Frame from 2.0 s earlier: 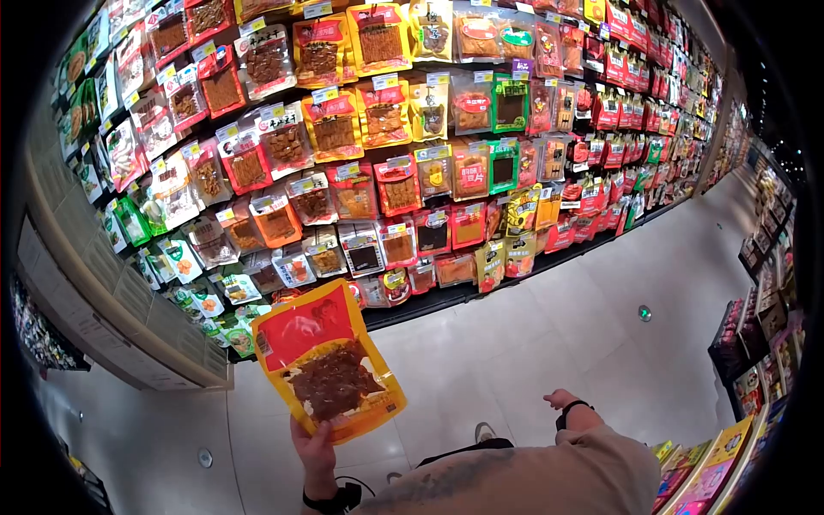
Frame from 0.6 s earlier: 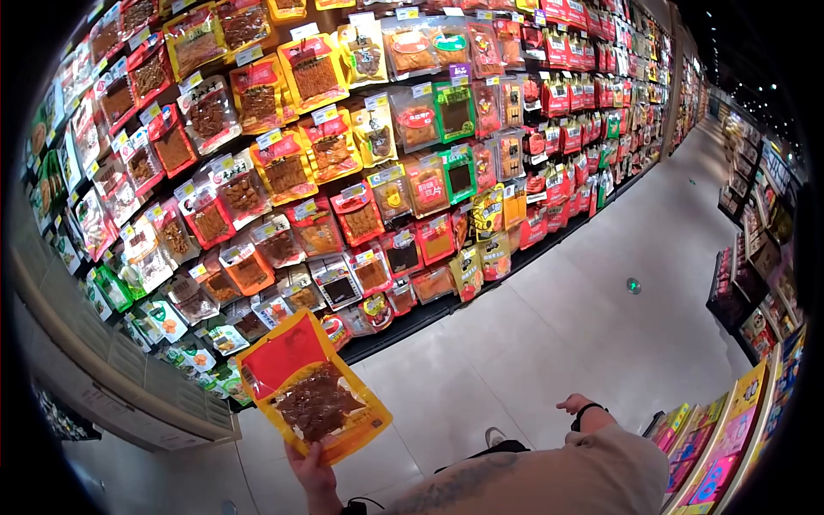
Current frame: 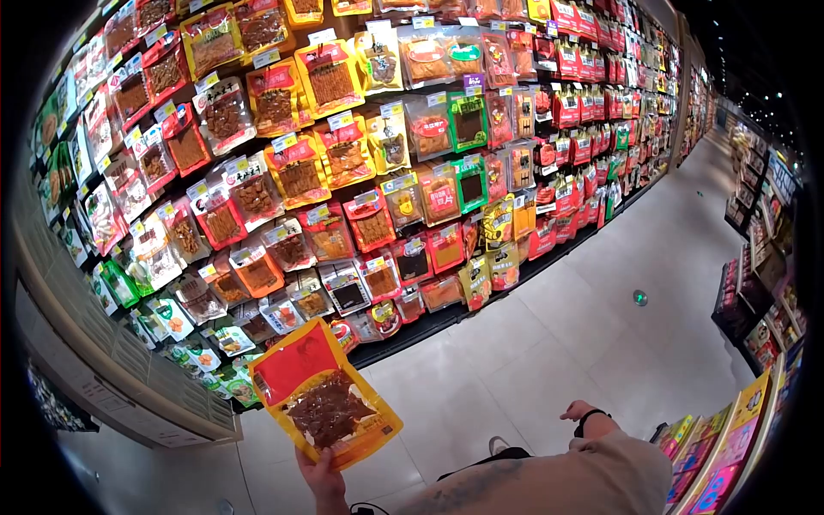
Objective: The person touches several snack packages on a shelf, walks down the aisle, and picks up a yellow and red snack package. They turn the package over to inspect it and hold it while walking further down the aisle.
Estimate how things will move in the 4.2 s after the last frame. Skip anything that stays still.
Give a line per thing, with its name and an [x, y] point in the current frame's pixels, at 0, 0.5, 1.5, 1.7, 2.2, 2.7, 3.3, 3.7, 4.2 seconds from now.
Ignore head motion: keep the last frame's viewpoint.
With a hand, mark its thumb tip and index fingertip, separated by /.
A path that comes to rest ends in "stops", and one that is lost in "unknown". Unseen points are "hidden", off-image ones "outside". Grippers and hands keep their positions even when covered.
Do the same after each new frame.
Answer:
yellow and red snack package: [323, 397] [328, 395] [376, 378] [380, 374] [382, 372] [361, 390] [279, 434] [239, 442] [181, 405]
left hand: [328, 449]/[304, 427] [339, 447]/[313, 426] [367, 433]/[343, 410] [370, 428]/[348, 405] [378, 426]/[360, 403] [360, 439]/[344, 420] [291, 481]/[273, 462] [252, 488]/[236, 468] [202, 464]/[183, 444]
right hand: [559, 415]/[568, 412] [562, 408]/[569, 414] [569, 409]/[577, 414] [571, 414]/[579, 419] [571, 414]/[580, 420] [563, 414]/[570, 414] [509, 411]/[518, 407] [499, 443]/[510, 441] [508, 444]/[517, 444]

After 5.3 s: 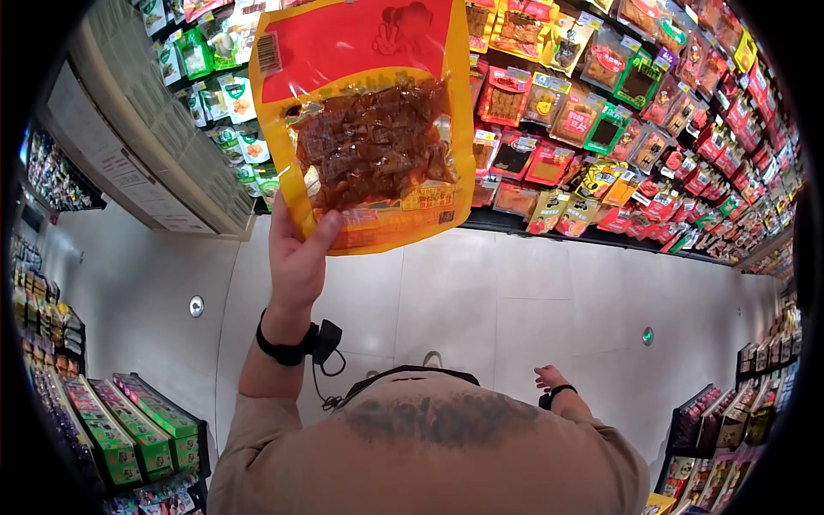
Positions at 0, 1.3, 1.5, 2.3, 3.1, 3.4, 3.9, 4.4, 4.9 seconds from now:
yellow and red snack package: [367, 122] [392, 129] [384, 131] [399, 165] [394, 159] [392, 157] [384, 160] [376, 162] [386, 155]
left hand: [332, 213]/[308, 165] [365, 224]/[338, 175] [357, 226]/[333, 179] [372, 251]/[353, 209] unknown
right hand: [535, 366]/[538, 369] [523, 355]/[526, 362] [521, 349]/[524, 355] [523, 349]/[527, 354] [529, 338]/[529, 344] [519, 348]/[522, 353] [504, 344]/[506, 349] [508, 341]/[511, 347] [529, 338]/[529, 343]

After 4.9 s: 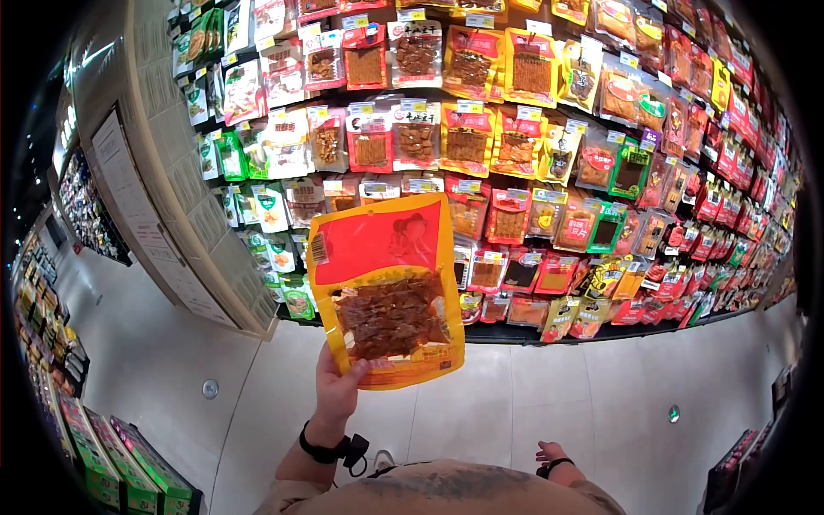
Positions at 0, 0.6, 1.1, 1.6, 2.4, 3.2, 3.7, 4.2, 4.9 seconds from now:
yellow and red snack package: [388, 294] [391, 286] [407, 288] [418, 287] [417, 293] [422, 293] [426, 293] [427, 293] hidden
left hand: [364, 360]/[350, 328] [366, 357]/[351, 324] [378, 357]/[366, 323] [388, 356]/[376, 323] [386, 360]/[373, 326] unknown
right hand: [539, 441]/[539, 445] [529, 451]/[530, 457] [522, 450]/[525, 454] [524, 456]/[528, 462] [518, 460]/[523, 463] [515, 462]/[519, 467] [513, 464]/[517, 470] stops

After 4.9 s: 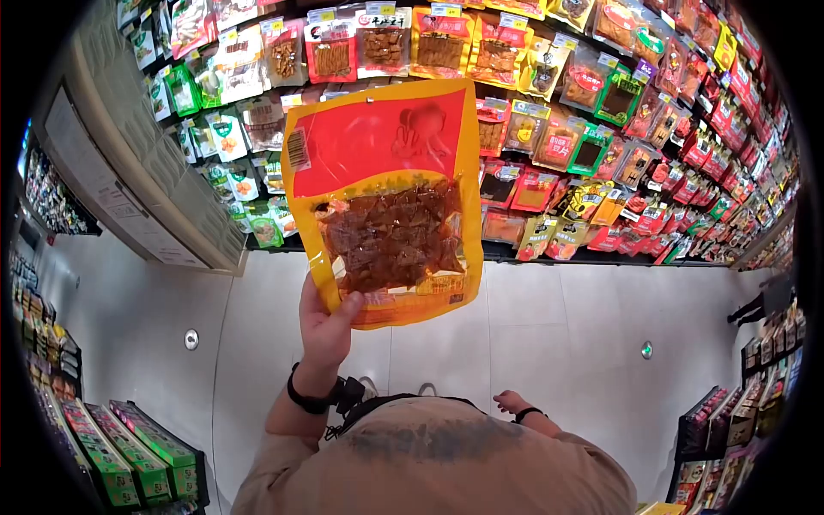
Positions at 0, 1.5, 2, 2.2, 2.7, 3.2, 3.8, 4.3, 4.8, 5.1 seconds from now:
yellow and red snack package: hidden [367, 205] [357, 192] [319, 181] [304, 151] [364, 81] [388, 61] [379, 55] [374, 57] [383, 58]
right hand: [494, 395]/[497, 398] [488, 393]/[493, 398] [483, 402]/[489, 411] [470, 394]/[475, 403] [450, 370]/[455, 379] [465, 288]/[470, 297] [451, 111]/[458, 100] [395, 94]/[386, 67] [383, 96]/[379, 74] [391, 100]/[387, 79]

